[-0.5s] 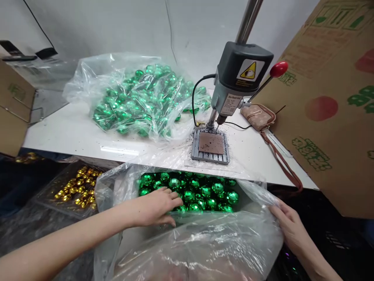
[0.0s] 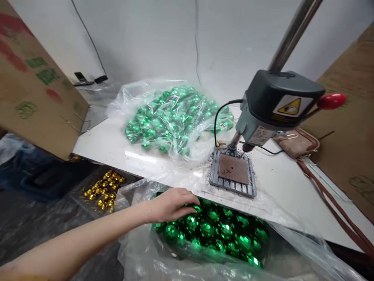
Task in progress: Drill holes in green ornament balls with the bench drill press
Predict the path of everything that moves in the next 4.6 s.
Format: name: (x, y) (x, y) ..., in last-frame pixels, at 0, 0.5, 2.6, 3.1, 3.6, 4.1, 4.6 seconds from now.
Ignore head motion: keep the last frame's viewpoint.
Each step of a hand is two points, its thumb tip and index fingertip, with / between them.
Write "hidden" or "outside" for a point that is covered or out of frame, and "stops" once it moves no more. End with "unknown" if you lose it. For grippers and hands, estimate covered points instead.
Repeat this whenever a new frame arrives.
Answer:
open clear plastic bag of green balls: (210, 233) (212, 222) stops
left hand: (195, 212)/(199, 208) (126, 125)/(112, 131) (128, 54)/(129, 55) (178, 130)/(173, 117) (173, 132)/(177, 124) (183, 144)/(189, 141) (194, 145)/(196, 139)

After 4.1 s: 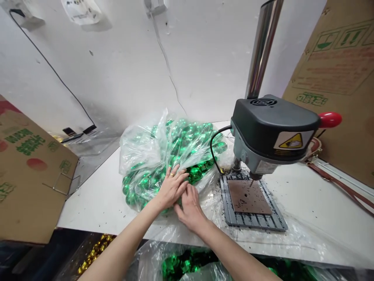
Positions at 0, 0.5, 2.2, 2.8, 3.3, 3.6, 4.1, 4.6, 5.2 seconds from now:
crumpled clear plastic bag of green balls: (171, 162) (171, 163) (183, 162) stops
drill press lever with red knob: (330, 120) (330, 120) (330, 120) (330, 120) (330, 116) (353, 136) (354, 163) (348, 177) (342, 187)
green faceted ornament ball: hidden hidden (243, 185) (249, 188) stops
left hand: (187, 182)/(192, 176) (199, 179)/(199, 171) (251, 190)/(239, 176) (257, 196)/(248, 180) stops
right hand: (177, 203)/(179, 186) outside/(181, 267) (351, 164)/(335, 155) outside/(373, 115) (315, 86)/(316, 109) (332, 103)/(357, 137) (346, 140)/(358, 181) (344, 161)/(357, 192) (325, 177)/(349, 201)

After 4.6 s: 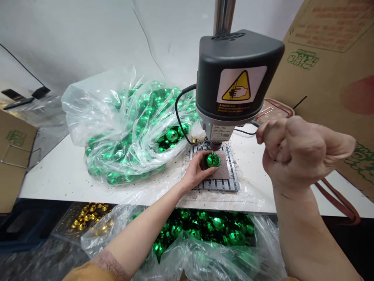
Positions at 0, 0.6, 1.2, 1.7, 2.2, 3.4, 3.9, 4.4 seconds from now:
drill press lever with red knob: (289, 144) (282, 156) (275, 158) (302, 112) (293, 68) (292, 67) (292, 67) (296, 61)
right hand: (287, 123)/(291, 160) (266, 145)/(283, 169) (257, 152)/(281, 172) (300, 82)/(291, 131) (301, 14)/(281, 64) (248, 76)/(241, 70) (352, 8)/(307, 18) outside/(303, 40)

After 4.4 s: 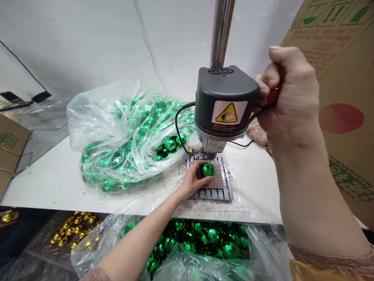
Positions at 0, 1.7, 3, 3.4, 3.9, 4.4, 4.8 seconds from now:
drill press lever with red knob: (273, 94) hidden (266, 169) (281, 114) (279, 109) stops
green faceted ornament ball: (208, 169) (209, 170) (209, 169) (207, 170) (194, 174) (199, 177) (203, 169)
left hand: (213, 177)/(208, 163) (214, 177)/(209, 164) (214, 177)/(209, 163) (213, 177)/(207, 163) (201, 181)/(191, 169) (206, 182)/(196, 169) (207, 173)/(201, 163)

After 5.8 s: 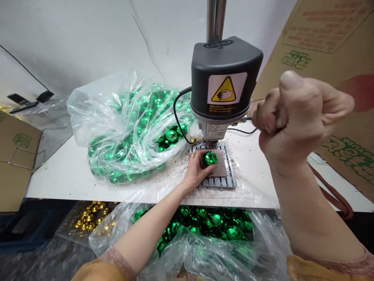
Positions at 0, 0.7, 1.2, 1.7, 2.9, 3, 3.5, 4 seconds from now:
drill press lever with red knob: (286, 112) (271, 151) (267, 156) (280, 126) (282, 82) stops
green faceted ornament ball: (211, 158) (211, 158) (211, 159) (210, 158) (185, 166) (184, 168) (182, 230) hidden
left hand: (216, 164)/(209, 152) (215, 164)/(209, 152) (216, 164)/(209, 152) (216, 164)/(209, 152) (196, 171)/(183, 161) (196, 173)/(184, 163) (190, 243)/(192, 220) (170, 141)/(173, 137)
right hand: (285, 76)/(280, 126) (258, 142)/(272, 163) (248, 152)/(269, 165) (268, 109)/(277, 141) (271, 57)/(284, 86) (274, 53)/(285, 85) (274, 55)/(284, 86) (273, 50)/(281, 88)

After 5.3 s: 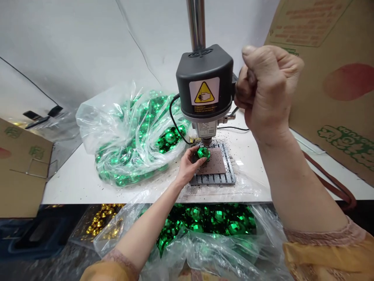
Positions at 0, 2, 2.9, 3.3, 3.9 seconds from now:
drill press lever with red knob: (257, 78) (254, 129) (254, 146) (256, 99) (256, 96)
left hand: (206, 157)/(200, 148) (214, 163)/(207, 151) (213, 163)/(207, 151) (213, 162)/(205, 150) (174, 168)/(179, 163)
right hand: (246, 48)/(256, 83) (249, 112)/(268, 138) (235, 144)/(255, 156) (246, 79)/(259, 110) (247, 71)/(255, 103)

